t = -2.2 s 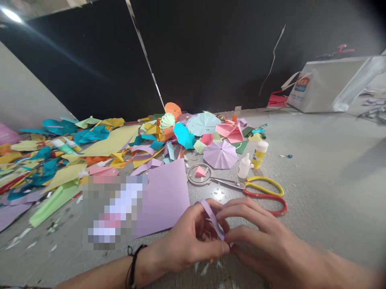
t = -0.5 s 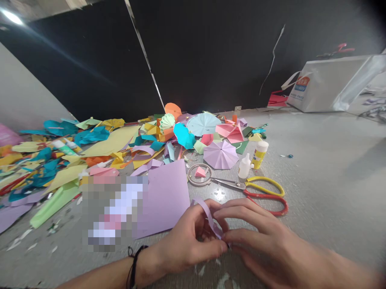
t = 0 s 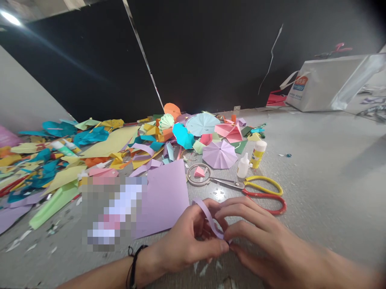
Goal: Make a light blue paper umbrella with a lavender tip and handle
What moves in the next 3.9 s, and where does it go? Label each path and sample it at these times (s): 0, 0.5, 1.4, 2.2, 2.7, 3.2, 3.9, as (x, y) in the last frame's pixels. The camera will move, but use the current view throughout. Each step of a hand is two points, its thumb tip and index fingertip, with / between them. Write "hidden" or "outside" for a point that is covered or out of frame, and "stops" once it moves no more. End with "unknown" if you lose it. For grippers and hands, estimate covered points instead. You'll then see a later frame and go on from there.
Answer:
left hand: (235, 251)/(226, 220) (235, 253)/(226, 222) (235, 252)/(227, 221) (234, 250)/(226, 223) (233, 250)/(225, 221) (234, 250)/(225, 219) (237, 267)/(225, 228)
right hand: (236, 243)/(224, 247) (237, 242)/(221, 246) (239, 245)/(219, 250) (237, 243)/(215, 246) (236, 243)/(217, 245) (237, 244)/(218, 247) (236, 245)/(225, 248)

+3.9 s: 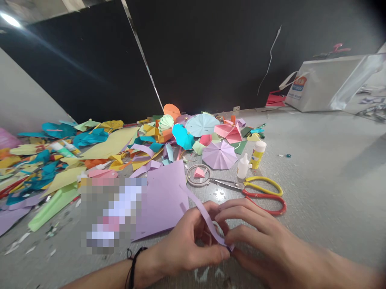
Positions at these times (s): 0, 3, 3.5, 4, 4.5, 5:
lavender paper strip: (210, 224) (217, 221) (221, 220) (221, 232) (217, 239) (220, 242)
right hand: (236, 247)/(225, 249) (237, 227)/(231, 230) (237, 225)/(235, 230) (235, 234)/(231, 241) (233, 239)/(225, 247) (235, 243)/(226, 249)

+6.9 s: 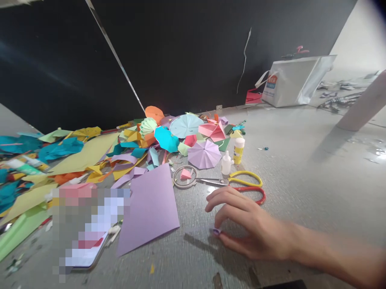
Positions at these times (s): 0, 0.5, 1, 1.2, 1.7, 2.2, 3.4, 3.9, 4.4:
lavender paper strip: (212, 231) (208, 225) (210, 226) (204, 229) (208, 237) (197, 242) (202, 241) (202, 236) (205, 232)
right hand: (219, 232)/(216, 232) (219, 228)/(217, 229) (220, 228)/(219, 231) (218, 230)/(217, 237) (216, 233)/(204, 239) (216, 242)/(207, 248) (220, 237)/(213, 242) (220, 235)/(212, 239) (219, 230)/(215, 235)

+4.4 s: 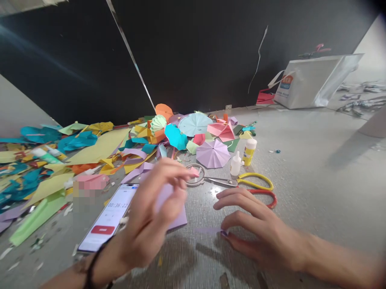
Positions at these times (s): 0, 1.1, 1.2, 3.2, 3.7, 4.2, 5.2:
lavender paper strip: (216, 231) (206, 232) (204, 234) (222, 229) (222, 231) (232, 222) (229, 226)
right hand: (230, 231)/(227, 235) (225, 234)/(215, 238) (226, 236)/(213, 241) (231, 232)/(231, 241) (229, 234)/(227, 241) (240, 223)/(242, 230) (235, 221)/(228, 223)

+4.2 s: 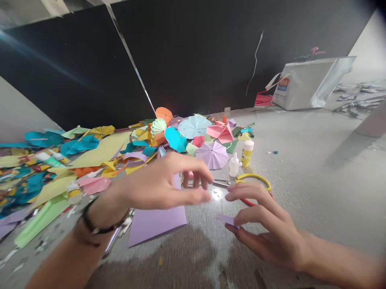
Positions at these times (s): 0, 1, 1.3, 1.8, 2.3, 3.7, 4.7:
lavender paper strip: (229, 221) (226, 224) (226, 222) (225, 219) (227, 223) (220, 244) (217, 246)
left hand: (213, 194)/(216, 190) (224, 222)/(225, 210) unknown
right hand: (237, 221)/(237, 228) (232, 220)/(225, 221) (229, 217)/(226, 219) (228, 217)/(224, 218) (227, 218)/(230, 221) (231, 244)/(211, 241) (229, 238)/(220, 246)

